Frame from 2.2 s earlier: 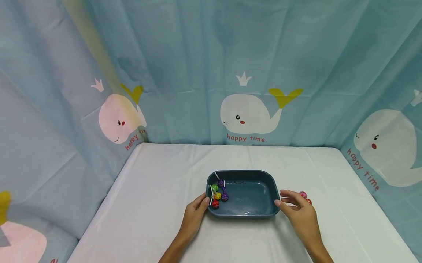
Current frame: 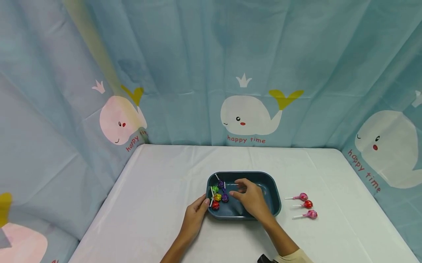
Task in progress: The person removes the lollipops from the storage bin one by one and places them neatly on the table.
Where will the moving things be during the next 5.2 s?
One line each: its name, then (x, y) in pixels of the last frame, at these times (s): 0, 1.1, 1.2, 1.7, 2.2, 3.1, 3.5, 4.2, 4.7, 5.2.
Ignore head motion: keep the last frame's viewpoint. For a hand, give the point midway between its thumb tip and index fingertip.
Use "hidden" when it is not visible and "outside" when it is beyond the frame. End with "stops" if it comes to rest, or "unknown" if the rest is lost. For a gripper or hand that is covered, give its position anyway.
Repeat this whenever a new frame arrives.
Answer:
purple lollipop: (225, 197) (225, 195) (225, 195) (228, 192) (234, 191) (245, 195) (253, 197) (271, 199) (281, 205) (295, 211)
right hand: (228, 189) (219, 197) (219, 198) (222, 197) (229, 194) (240, 197) (250, 195) (268, 195) (278, 202) (293, 208)

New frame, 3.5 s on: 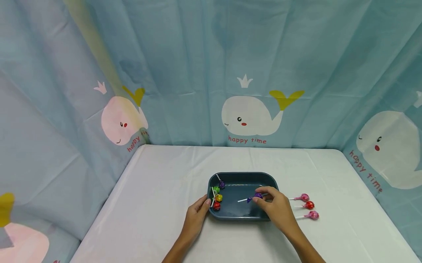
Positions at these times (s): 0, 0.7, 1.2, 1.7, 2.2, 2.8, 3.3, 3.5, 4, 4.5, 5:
purple lollipop: (255, 197) (272, 199) (283, 205) (296, 212) (311, 219) (314, 224) stops
right hand: (251, 196) (269, 196) (280, 203) (295, 209) (310, 216) (316, 224) (315, 224) (317, 221) (311, 211) (290, 200) (266, 194)

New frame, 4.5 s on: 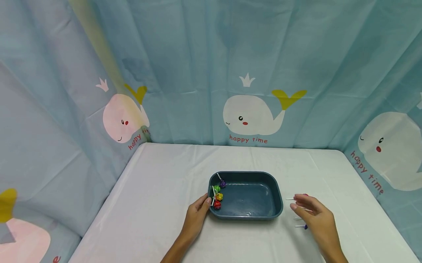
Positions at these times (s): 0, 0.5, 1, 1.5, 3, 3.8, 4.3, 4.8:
yellow lollipop: (220, 197) (220, 197) (220, 197) (220, 197) (219, 197) (223, 193) (231, 189) (240, 187)
right hand: (290, 200) (267, 194) (246, 191) (234, 188) (215, 197) (218, 197) (225, 191) (236, 188)

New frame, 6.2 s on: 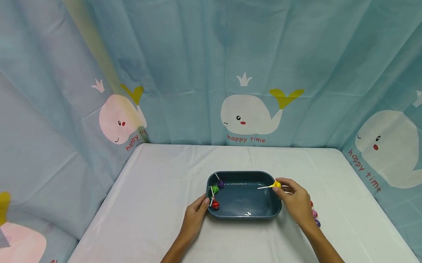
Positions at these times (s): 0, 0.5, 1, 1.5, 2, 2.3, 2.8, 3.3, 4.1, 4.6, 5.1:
yellow lollipop: (274, 185) (289, 186) (307, 188) (319, 192) (326, 195) stops
right hand: (272, 184) (288, 186) (307, 188) (321, 193) (328, 195) (329, 194) (328, 193) (331, 192) (305, 184) (289, 182) (269, 181)

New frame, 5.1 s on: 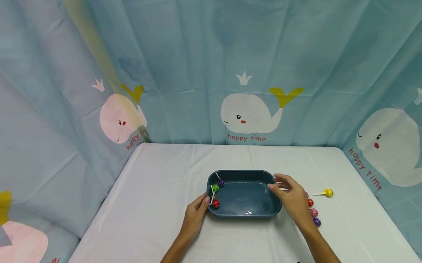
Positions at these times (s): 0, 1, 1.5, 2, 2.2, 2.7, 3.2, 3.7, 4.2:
red lollipop: (216, 202) (216, 202) (216, 202) (216, 202) (216, 202) (215, 200) (217, 197) (223, 194) (228, 189)
right hand: (269, 180) (232, 187) (221, 191) (215, 197) (213, 199) (210, 204) (211, 204) (217, 199) (222, 193)

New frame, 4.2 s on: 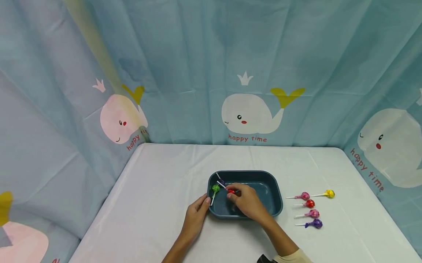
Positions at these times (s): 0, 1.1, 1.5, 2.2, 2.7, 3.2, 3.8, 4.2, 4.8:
red lollipop: (229, 190) (248, 190) (257, 191) (277, 193) (290, 194) (304, 196) (321, 199) (330, 201) (334, 203)
right hand: (223, 194) (242, 189) (253, 189) (273, 191) (288, 191) (303, 195) (323, 199) (331, 201) (337, 204)

